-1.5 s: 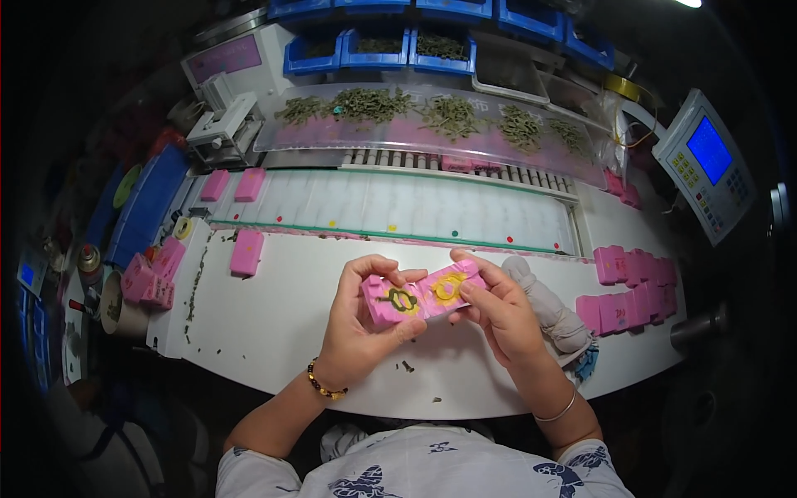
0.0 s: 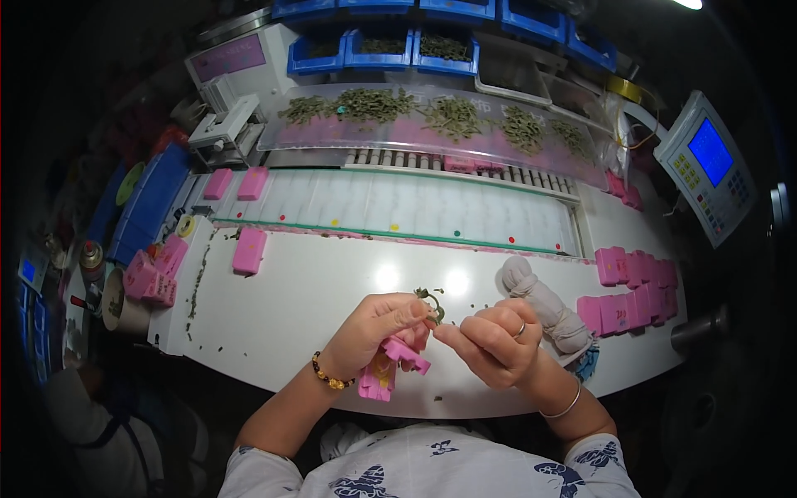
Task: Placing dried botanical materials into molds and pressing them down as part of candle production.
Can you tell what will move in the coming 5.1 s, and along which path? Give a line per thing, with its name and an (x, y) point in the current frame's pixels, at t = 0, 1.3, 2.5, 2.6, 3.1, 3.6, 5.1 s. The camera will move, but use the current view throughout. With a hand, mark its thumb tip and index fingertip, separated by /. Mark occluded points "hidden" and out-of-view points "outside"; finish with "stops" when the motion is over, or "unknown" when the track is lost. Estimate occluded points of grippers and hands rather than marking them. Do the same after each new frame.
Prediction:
pink rubber mold with yellow ring cavity: (391, 365) (417, 341) (406, 318) (395, 302) (350, 283) (440, 291) (266, 195)
tied grey cloth powder pouch: (548, 311) (548, 311) (469, 294) (486, 291) (497, 326) (502, 317) (502, 317)
left hand: (417, 304)/(433, 320) (443, 301)/(448, 306) (390, 240)/(436, 252) (375, 238)/(421, 245) (300, 229)/(350, 219) (398, 255)/(415, 257) (273, 211)/(261, 197)
right hand: (454, 337)/(446, 327) (554, 183)/(548, 185) (485, 322)/(452, 278) (495, 314)/(469, 263) (501, 341)/(475, 305) (461, 330)/(454, 315) (451, 328)/(454, 282)

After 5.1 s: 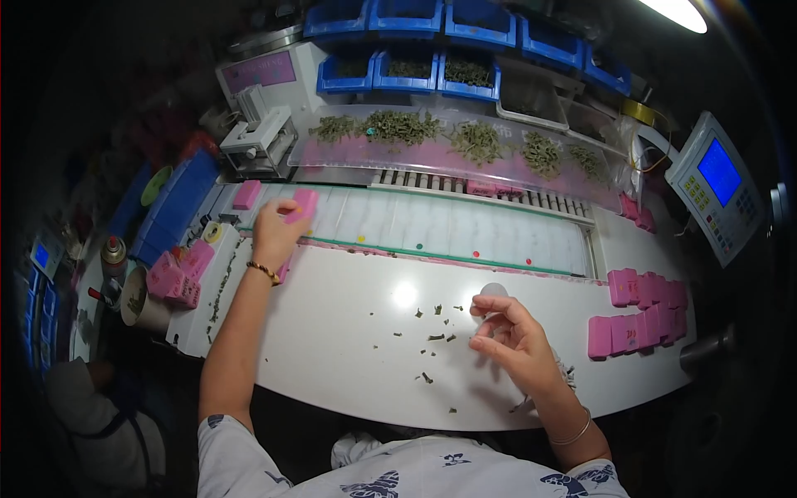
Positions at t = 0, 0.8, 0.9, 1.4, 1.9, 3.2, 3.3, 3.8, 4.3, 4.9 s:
pink rubber mold with yellow ring cavity: (303, 207) (286, 195) stops
pink rubber mold with orange cavity: (284, 265) (328, 276) (376, 292) (462, 323) (475, 298) (464, 303) (466, 296) (312, 201) (326, 197) (326, 197)
small pile of green scraps: (433, 334) (433, 334) (433, 334) (433, 334) (433, 334) (433, 334) (433, 334) (433, 334) (433, 334) (396, 321)
left hand: (306, 223)/(295, 208) (340, 289)/(323, 253) (385, 321)/(378, 265) (449, 360)/(458, 278) (477, 322)/(456, 261) (441, 299)/(423, 274) (452, 314)/(429, 282) (323, 214)/(309, 208) (299, 207)/(282, 193) (393, 296)/(391, 265)
right hand: (473, 343)/(478, 299) (452, 365)/(450, 334) (442, 364)/(442, 331) (457, 357)/(465, 302) (478, 313)/(493, 263) (469, 308)/(465, 291) (478, 297)/(470, 284) (443, 406)/(464, 328) (433, 393)/(452, 325) (381, 325)/(404, 264)

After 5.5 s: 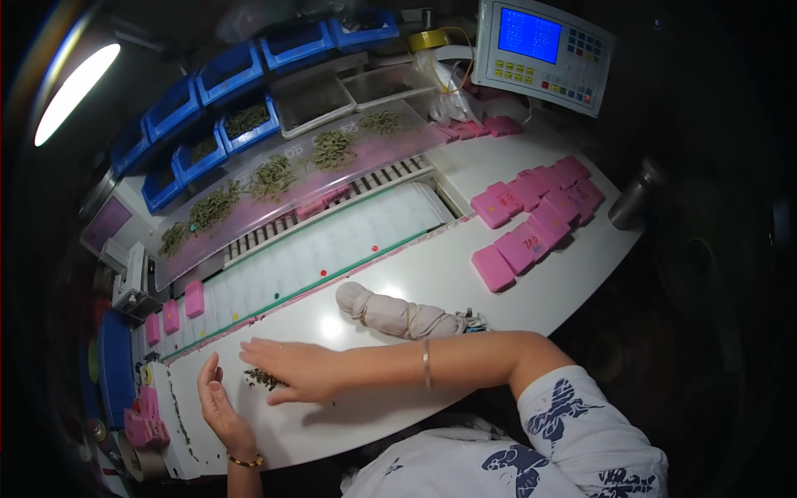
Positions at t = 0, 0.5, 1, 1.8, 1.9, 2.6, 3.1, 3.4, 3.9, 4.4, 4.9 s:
tied grey cloth powder pouch: (401, 316) (392, 323) (436, 289) (450, 283) (450, 283) (450, 283) (450, 283) (450, 283) (429, 291) (564, 178) (579, 188)
pink mold marked red 300: (492, 268) (492, 268) (492, 268) (492, 268) (492, 268) (492, 268) (492, 268) (492, 268) (492, 268) (492, 268) (494, 291)
small pile of green scraps: (261, 377) (269, 378) (292, 373) (307, 413) (305, 417) hidden hidden hidden hidden hidden hidden
left hand: (210, 381)/(213, 356) (230, 333)/(246, 331) (280, 332)/(305, 333) (328, 474)/(338, 469) (316, 469)/(331, 464) (242, 470)/(247, 449) (248, 483)/(252, 464) (238, 483)/(252, 467) (229, 451)/(171, 428) (494, 263)/(487, 217) (542, 252)/(531, 205)
right hand: (276, 401)/(249, 353) (385, 337)/(380, 298) (438, 299)/(430, 256) (324, 446)/(273, 389) (316, 448)/(267, 393) (265, 463)/(227, 430) (274, 490)/(255, 486) (284, 488)/(251, 481) (424, 310)/(417, 257) (551, 162)/(556, 158) (568, 162)/(563, 170)

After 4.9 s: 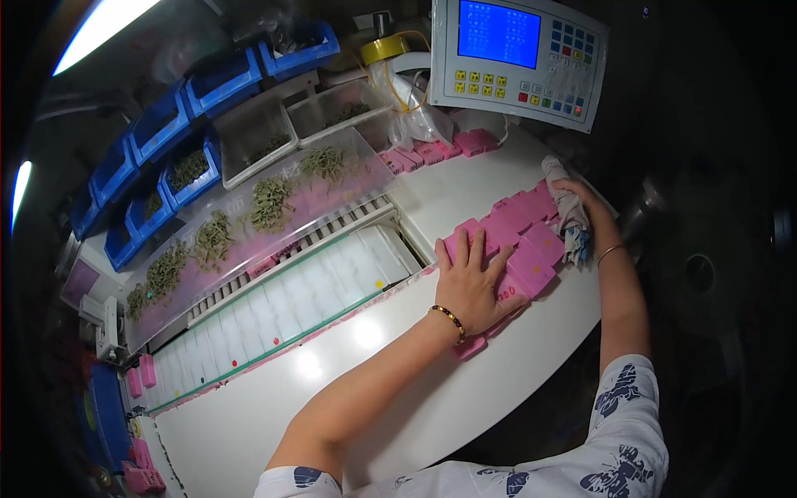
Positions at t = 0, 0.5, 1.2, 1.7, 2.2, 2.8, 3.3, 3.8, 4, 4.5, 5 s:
tied grey cloth powder pouch: (568, 208) (553, 235) (296, 396) (332, 383) (421, 362) stops
pink mold marked red 300: (468, 341) (426, 367) (348, 408) (285, 432) stops
large pink mold with yellow dot: (533, 266) (502, 291) (245, 437) (216, 449) hidden hidden hidden hidden hidden hidden hidden
pink mold with yellow dot: (544, 247) (519, 273) (231, 449) (203, 455) stops
pink mold with blue writing: hidden hidden hidden hidden hidden hidden (451, 250) (450, 300) stops
left hand: (523, 298)/(510, 242) (481, 329)/(470, 274) (221, 458)/(212, 427) (189, 391)/(189, 374) (344, 206)/(329, 184) (343, 214)/(344, 194) (460, 279)/(436, 223) (438, 300)/(414, 257) (370, 325)/(354, 290) (286, 373)/(274, 344) (310, 253)/(295, 240)
right hand: (555, 180)/(548, 187) (538, 208)/(537, 197) (282, 369)/(299, 349) (305, 378)/(312, 363) (486, 168)/(517, 155) (450, 138)/(459, 130) (525, 179)/(531, 173) (538, 205)/(547, 191) (480, 206)/(491, 194) (398, 192)/(410, 183) (437, 153)/(451, 147)

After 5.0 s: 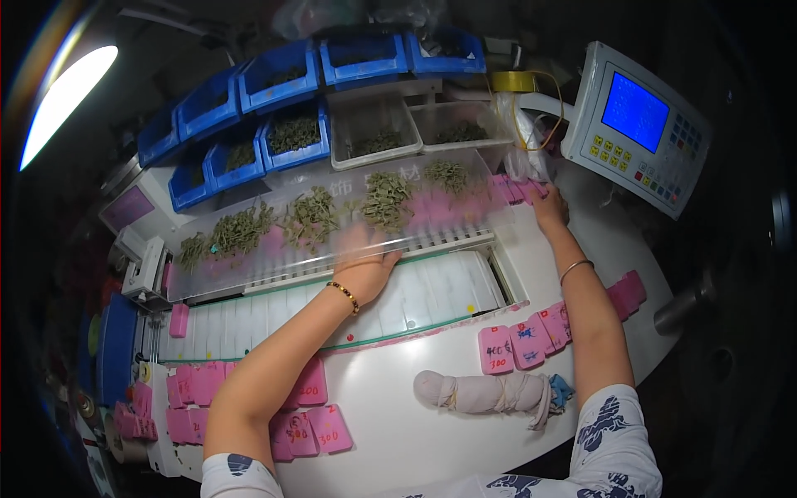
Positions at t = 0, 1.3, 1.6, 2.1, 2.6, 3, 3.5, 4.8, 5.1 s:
pink mold marked red 300: (330, 430) (330, 430) (330, 430) (330, 430) (330, 430) (330, 430) (329, 429) (357, 450) (349, 455)
left hand: (398, 257)/(383, 239) (378, 248)/(352, 219) (372, 249)/(348, 211) (358, 243)/(345, 219) (370, 326)/(356, 293) (265, 412)/(248, 381) (270, 427)/(258, 405) (359, 464)/(358, 419) (357, 472)/(350, 429)
right hand: (531, 193)/(544, 189) (481, 221)/(499, 182) (465, 226)/(478, 190) (433, 223)/(435, 202) (418, 249)/(429, 207) (402, 227)/(419, 201) (354, 435)/(330, 400) (355, 479)/(357, 416) (354, 476)/(343, 424)

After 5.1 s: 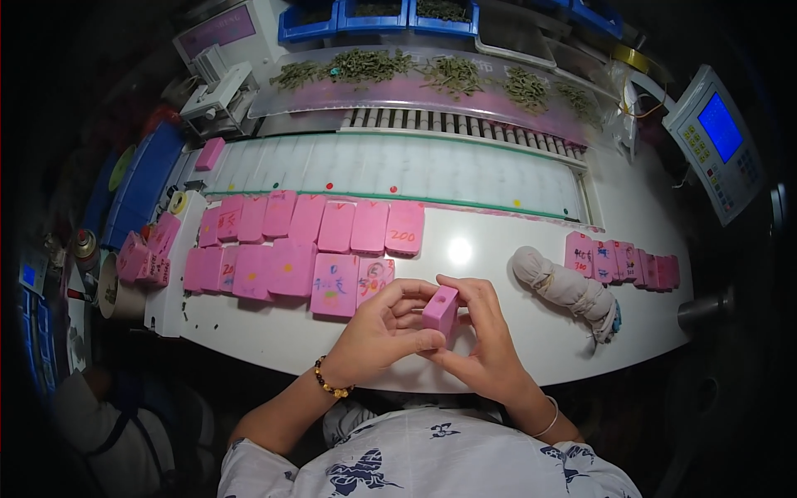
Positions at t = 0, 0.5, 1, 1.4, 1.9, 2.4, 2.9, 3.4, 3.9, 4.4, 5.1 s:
round green filigree casting: hidden hidden (467, 292) (457, 301) (459, 300) (461, 300) (463, 299) (471, 290) (457, 283) (431, 275) hidden
pink mold marked red 300: (441, 316) (438, 319) (451, 290) (473, 296) (462, 314) (439, 329) (418, 294) (435, 355) (434, 330) (403, 339) (157, 147)
left hand: (439, 341)/(437, 291) (446, 350)/(459, 275) (440, 323)/(433, 246) (477, 338)/(450, 273) (453, 276)/(465, 289) (439, 256)/(434, 282) (390, 218)/(418, 254) (461, 311)/(470, 308) (446, 293)/(454, 285) (429, 290)/(436, 283) (138, 122)/(151, 124)
right hand: (427, 349)/(443, 277) (430, 353)/(443, 288) (472, 313)/(481, 255) (489, 290)/(476, 257) (467, 318)/(458, 281) (447, 320)/(456, 284) (469, 330)/(481, 320) (473, 334)/(473, 323) (478, 280)/(473, 277) (441, 272)/(434, 263) (509, 273)/(509, 253)

